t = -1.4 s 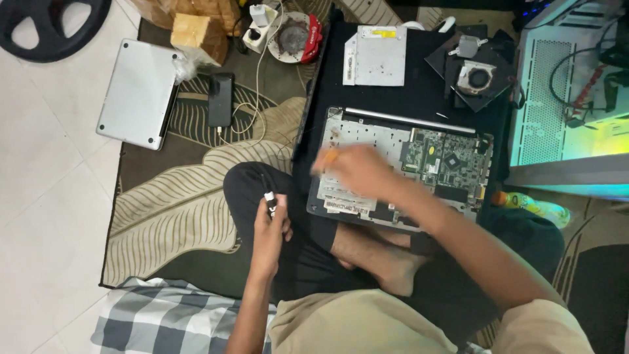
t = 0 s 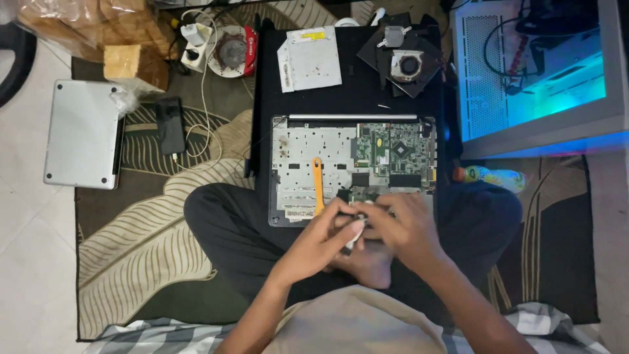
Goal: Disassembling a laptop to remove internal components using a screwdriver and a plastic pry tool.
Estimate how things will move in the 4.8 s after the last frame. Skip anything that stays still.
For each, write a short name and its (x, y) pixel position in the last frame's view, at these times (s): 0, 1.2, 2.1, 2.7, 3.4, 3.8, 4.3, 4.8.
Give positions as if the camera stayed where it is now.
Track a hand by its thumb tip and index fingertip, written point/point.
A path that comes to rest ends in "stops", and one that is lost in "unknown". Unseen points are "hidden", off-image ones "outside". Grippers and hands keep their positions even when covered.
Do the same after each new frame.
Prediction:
black and white screwdriver: (355, 234) (395, 97) (371, 116) (369, 110) (372, 110) (372, 110) (383, 109) (380, 112)
left hand: (359, 225)/(358, 215) (338, 143)/(339, 125) (342, 142)/(341, 124) (342, 142)/(341, 124) (342, 142)/(340, 124) (342, 142)/(340, 124) (346, 148)/(343, 128) (346, 151)/(344, 131)
right hand: (365, 215)/(358, 204) (380, 108)/(420, 76) (362, 128)/(380, 101) (360, 122)/(376, 96) (361, 119)/(378, 92) (362, 122)/(380, 93) (370, 120)/(397, 89) (369, 128)/(390, 96)

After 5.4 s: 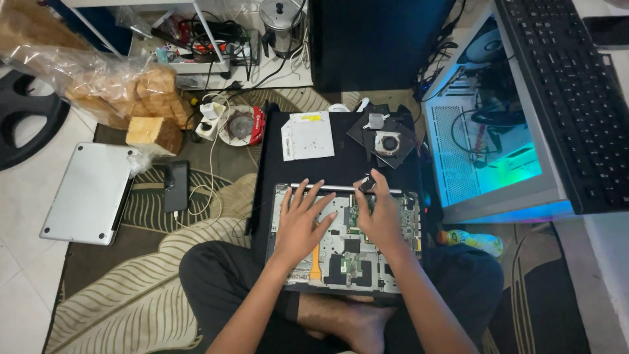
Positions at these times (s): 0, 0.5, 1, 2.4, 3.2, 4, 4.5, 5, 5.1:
black and white screwdriver: (366, 183) (366, 182) (365, 187) (364, 185) (362, 186) (377, 177) (392, 171) stops
left hand: (337, 212)/(335, 196) (336, 213)/(334, 196) (336, 213)/(334, 196) (336, 213)/(334, 196) (335, 212)/(334, 196) (335, 212)/(334, 196) (356, 202)/(353, 192) (327, 161)/(323, 159) (315, 153)/(310, 151)
right hand: (356, 192)/(372, 168) (357, 193)/(375, 169) (353, 196)/(372, 173) (354, 196)/(370, 171) (354, 194)/(373, 170) (364, 188)/(397, 159) (374, 180)/(414, 154) stops

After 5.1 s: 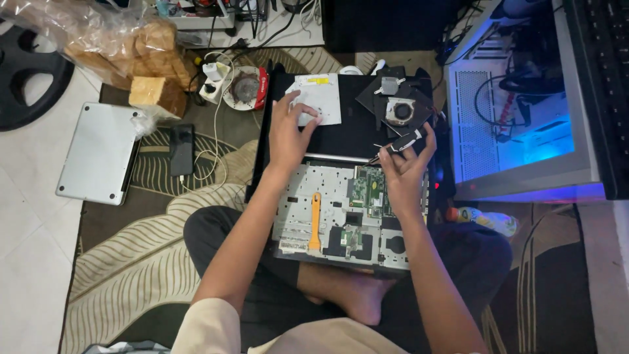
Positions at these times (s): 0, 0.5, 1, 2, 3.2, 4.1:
black and white screwdriver: (405, 141) (403, 140) (403, 141) (473, 170) (455, 169) (464, 167)
left hand: (320, 120)/(315, 118) (317, 119)/(315, 116) (317, 115)/(315, 110) (331, 192)/(331, 174) (332, 191)/(332, 174) (332, 196)/(335, 182)
right hand: (383, 152)/(427, 125) (383, 149)/(426, 124) (383, 151)/(429, 123) (457, 167)/(509, 168) (437, 168)/(479, 161) (442, 168)/(490, 157)

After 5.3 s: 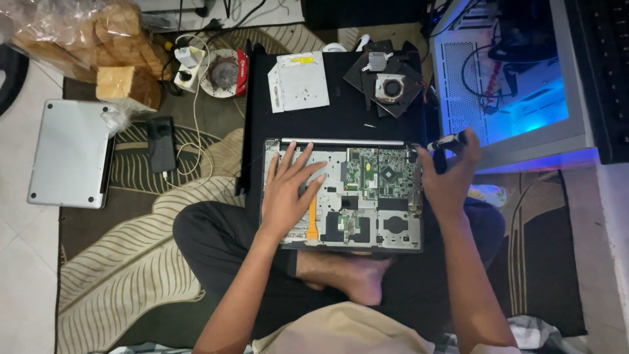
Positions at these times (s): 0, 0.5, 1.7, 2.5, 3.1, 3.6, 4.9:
black and white screwdriver: (445, 143) (446, 141) (448, 136) (477, 142) (395, 168) (395, 184) (393, 186)
left hand: (324, 178)/(327, 165) (324, 178)/(326, 165) (323, 178)/(324, 166) (320, 176)/(324, 158) (345, 184)/(350, 182) (309, 108)/(313, 104) (310, 99)/(306, 93)
right hand: (423, 150)/(472, 129) (426, 149)/(472, 126) (426, 148)/(470, 120) (446, 149)/(521, 134) (373, 181)/(433, 152) (376, 193)/(425, 165) (375, 198)/(419, 169)

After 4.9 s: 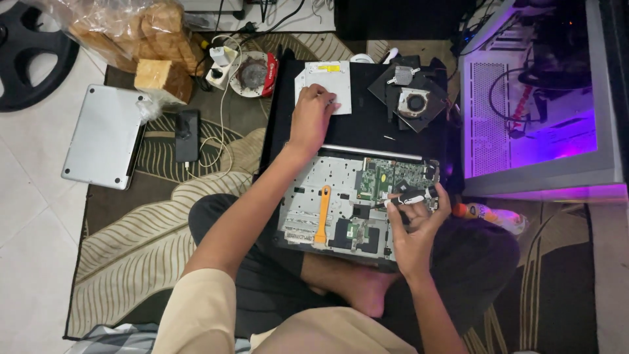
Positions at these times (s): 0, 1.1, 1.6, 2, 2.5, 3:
left hand: (337, 105)/(334, 99) (329, 105)/(339, 102) (354, 113)/(350, 113) (366, 130)/(368, 127) (358, 120)/(333, 91) (374, 136)/(355, 105)

